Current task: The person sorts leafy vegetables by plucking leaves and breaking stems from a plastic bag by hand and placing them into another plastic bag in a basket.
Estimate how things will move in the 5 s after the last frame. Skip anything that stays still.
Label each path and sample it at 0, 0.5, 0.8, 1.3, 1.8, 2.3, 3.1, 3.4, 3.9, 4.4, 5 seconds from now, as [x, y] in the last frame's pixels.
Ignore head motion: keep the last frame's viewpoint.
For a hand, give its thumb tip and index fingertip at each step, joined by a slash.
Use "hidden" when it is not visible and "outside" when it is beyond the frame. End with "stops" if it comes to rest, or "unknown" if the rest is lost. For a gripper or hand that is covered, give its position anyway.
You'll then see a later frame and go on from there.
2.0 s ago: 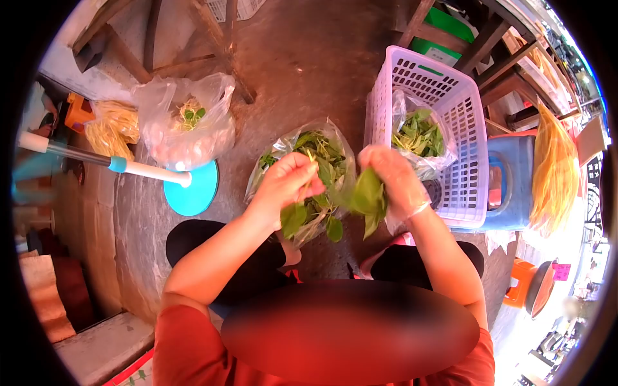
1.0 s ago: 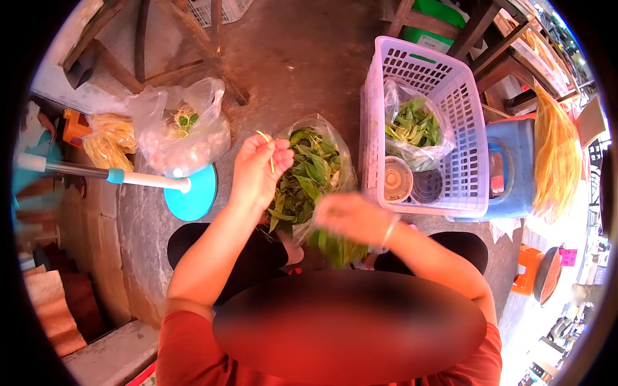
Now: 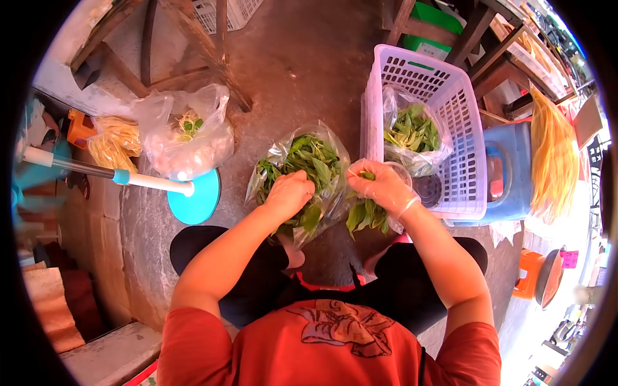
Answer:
bunch of green leaves: [368, 212] [349, 219] hidden hidden hidden hidden [334, 207] [420, 128] [414, 127] hidden hidden
leafy green stem: hidden [314, 171] [332, 180] [332, 160] [323, 188] [316, 197] [301, 184] [292, 172] [263, 162] hidden hidden
left hand: [309, 198]/[310, 192] [310, 172]/[306, 165] [326, 183]/[327, 180] [319, 158]/[322, 165] [325, 188]/[324, 195] [313, 202]/[312, 208] [305, 160]/[310, 163] [294, 147]/[299, 149] [260, 146]/[264, 139] [186, 107]/[179, 103] [296, 180]/[293, 178]
right hand: [349, 182]/[349, 180] [336, 185]/[338, 185] [331, 182]/[336, 179] [356, 167]/[355, 162] [339, 192]/[343, 185] [330, 208]/[336, 204] [346, 168]/[345, 175] [446, 101]/[439, 111] [435, 100]/[438, 96] [423, 123]/[420, 112] [353, 159]/[350, 150]

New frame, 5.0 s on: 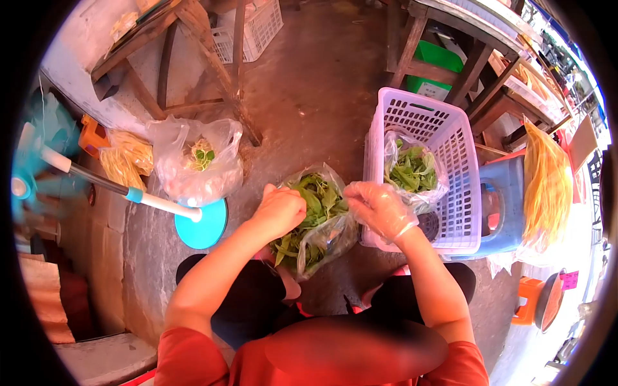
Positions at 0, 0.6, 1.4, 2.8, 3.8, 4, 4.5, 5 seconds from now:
leafy green stem: hidden [336, 186] [314, 204] hidden hidden hidden hidden hidden
bunch of green leaves: hidden hidden hidden [340, 217] [336, 189] [319, 188] hidden hidden
leafy green stem: hidden hidden hidden hidden [311, 212] [304, 207] [303, 185] [307, 218]
left hand: [302, 217]/[299, 216] [331, 238]/[327, 227] [296, 196]/[301, 196] [197, 150]/[189, 147] [306, 218]/[309, 221] [300, 212]/[304, 216] [296, 203]/[299, 207] [311, 220]/[314, 225]
right hand: [354, 202]/[352, 194] [330, 193]/[326, 190] [331, 202]/[327, 197] [349, 187]/[347, 188] [324, 216]/[316, 203] [324, 217]/[316, 203] [317, 215]/[319, 213] [327, 221]/[325, 217]

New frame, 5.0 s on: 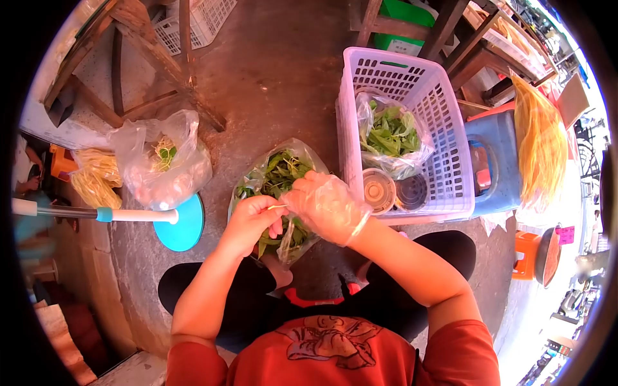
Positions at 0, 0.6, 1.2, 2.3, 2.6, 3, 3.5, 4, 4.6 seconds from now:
bunch of green leaves: hidden [353, 149] [341, 242] [338, 217] [337, 214] [351, 207] [347, 207] [345, 210] [330, 204]
leafy green stem: hidden hidden hidden [294, 199] [287, 201] [307, 196] [295, 188] [296, 179] [305, 181]
left hand: [283, 208]/[287, 213] [265, 192]/[266, 187] [331, 258]/[337, 243] [279, 192]/[279, 192] [298, 202]/[298, 204] [298, 197]/[310, 204] [297, 197]/[300, 194] [269, 182]/[268, 181] [295, 190]/[292, 188]
right hand: [300, 207]/[297, 202] [374, 123]/[366, 129] [322, 227]/[325, 219] [316, 166]/[301, 171] [316, 166]/[299, 174] [337, 153]/[324, 159] [327, 167]/[316, 168] [319, 171]/[313, 165] [327, 170]/[331, 172]

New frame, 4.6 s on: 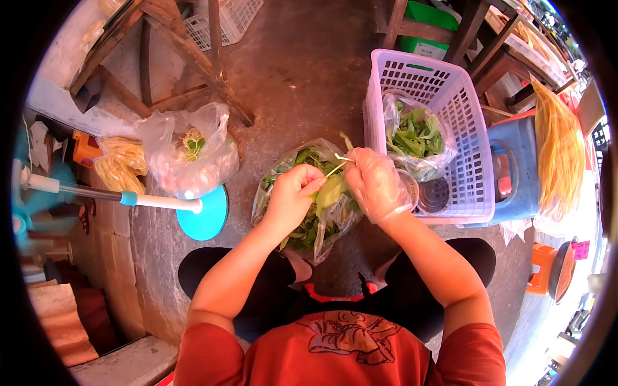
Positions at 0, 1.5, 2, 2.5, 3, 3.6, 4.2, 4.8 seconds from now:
bunch of green leaves: [355, 198] [411, 133] [411, 133] hidden hidden hidden hidden hidden
leafy green stem: [332, 174] [226, 130] hidden hidden hidden hidden hidden hidden
leafy green stem: hidden hidden hidden hidden hidden [316, 205] [328, 198] [329, 191]
left hand: [322, 183]/[320, 180] [231, 141]/[232, 142] [176, 123]/[172, 119] [294, 206]/[294, 203] [291, 177]/[291, 167] [312, 191]/[307, 181] [320, 194]/[321, 190] [318, 190]/[316, 191]
right hand: [354, 164]/[357, 166] [432, 125]/[429, 118] [443, 155]/[440, 138] [407, 197]/[403, 183] [424, 179]/[424, 155] [330, 235]/[324, 215] [330, 216]/[332, 211] [338, 198]/[341, 201]

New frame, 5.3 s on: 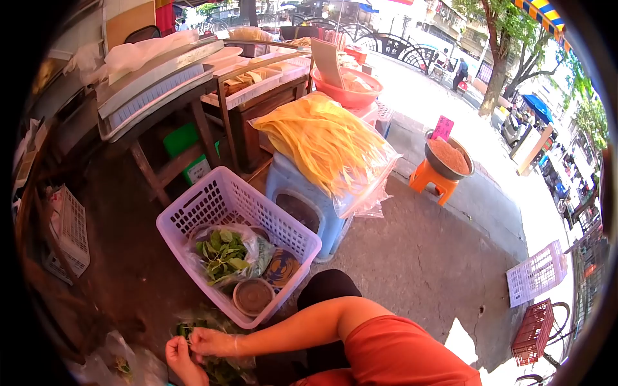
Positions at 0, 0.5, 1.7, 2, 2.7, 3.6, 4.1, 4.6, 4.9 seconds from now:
leafy green stem: [187, 337] [194, 334] [123, 346] hidden hidden hidden hidden hidden hidden
left hand: [181, 339]/[184, 342] [186, 335]/[188, 336] [125, 348]/[125, 346] [94, 359]/[95, 358] [217, 346]/[210, 350] [187, 338]/[190, 337] [185, 345]/[187, 345] [193, 346]/[193, 350] [198, 346]/[198, 351]
right hand: [192, 345]/[197, 345] [200, 337]/[202, 338] [214, 259]/[205, 249] [221, 275]/[214, 263] [230, 303]/[224, 297] [202, 332]/[189, 312] [202, 346]/[201, 341] [205, 333]/[194, 316] [207, 349]/[193, 337]

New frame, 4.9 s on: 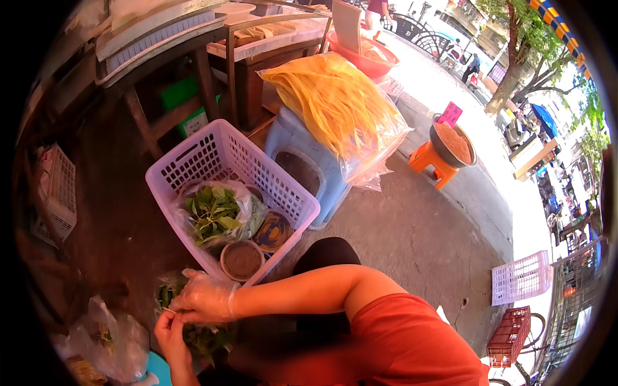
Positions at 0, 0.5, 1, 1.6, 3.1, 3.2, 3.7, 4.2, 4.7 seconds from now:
leafy green stem: [174, 311] [173, 301] [162, 306] [131, 312] hidden hidden hidden hidden hidden
bunch of green leaves: hidden [207, 316] [173, 296] [188, 287] [200, 325] [197, 328] [169, 303] [219, 348] [217, 343]
leafy green stem: hidden hidden hidden hidden [158, 318] [159, 318] [162, 315] [186, 340] [182, 339]
left hand: [181, 315]/[180, 321] [178, 308]/[181, 312] [160, 307]/[165, 310] [133, 313]/[132, 311] [177, 343]/[179, 339] [180, 342]/[182, 339] [177, 342]/[178, 343] [185, 351]/[183, 356] [170, 344]/[174, 349]
right hand: [191, 320]/[176, 305] [187, 306]/[188, 305] [173, 294]/[179, 294] [181, 289]/[185, 284] [171, 313]/[167, 304] [173, 322]/[168, 312] [165, 294]/[156, 293] [196, 325]/[196, 322] [188, 329]/[195, 330]

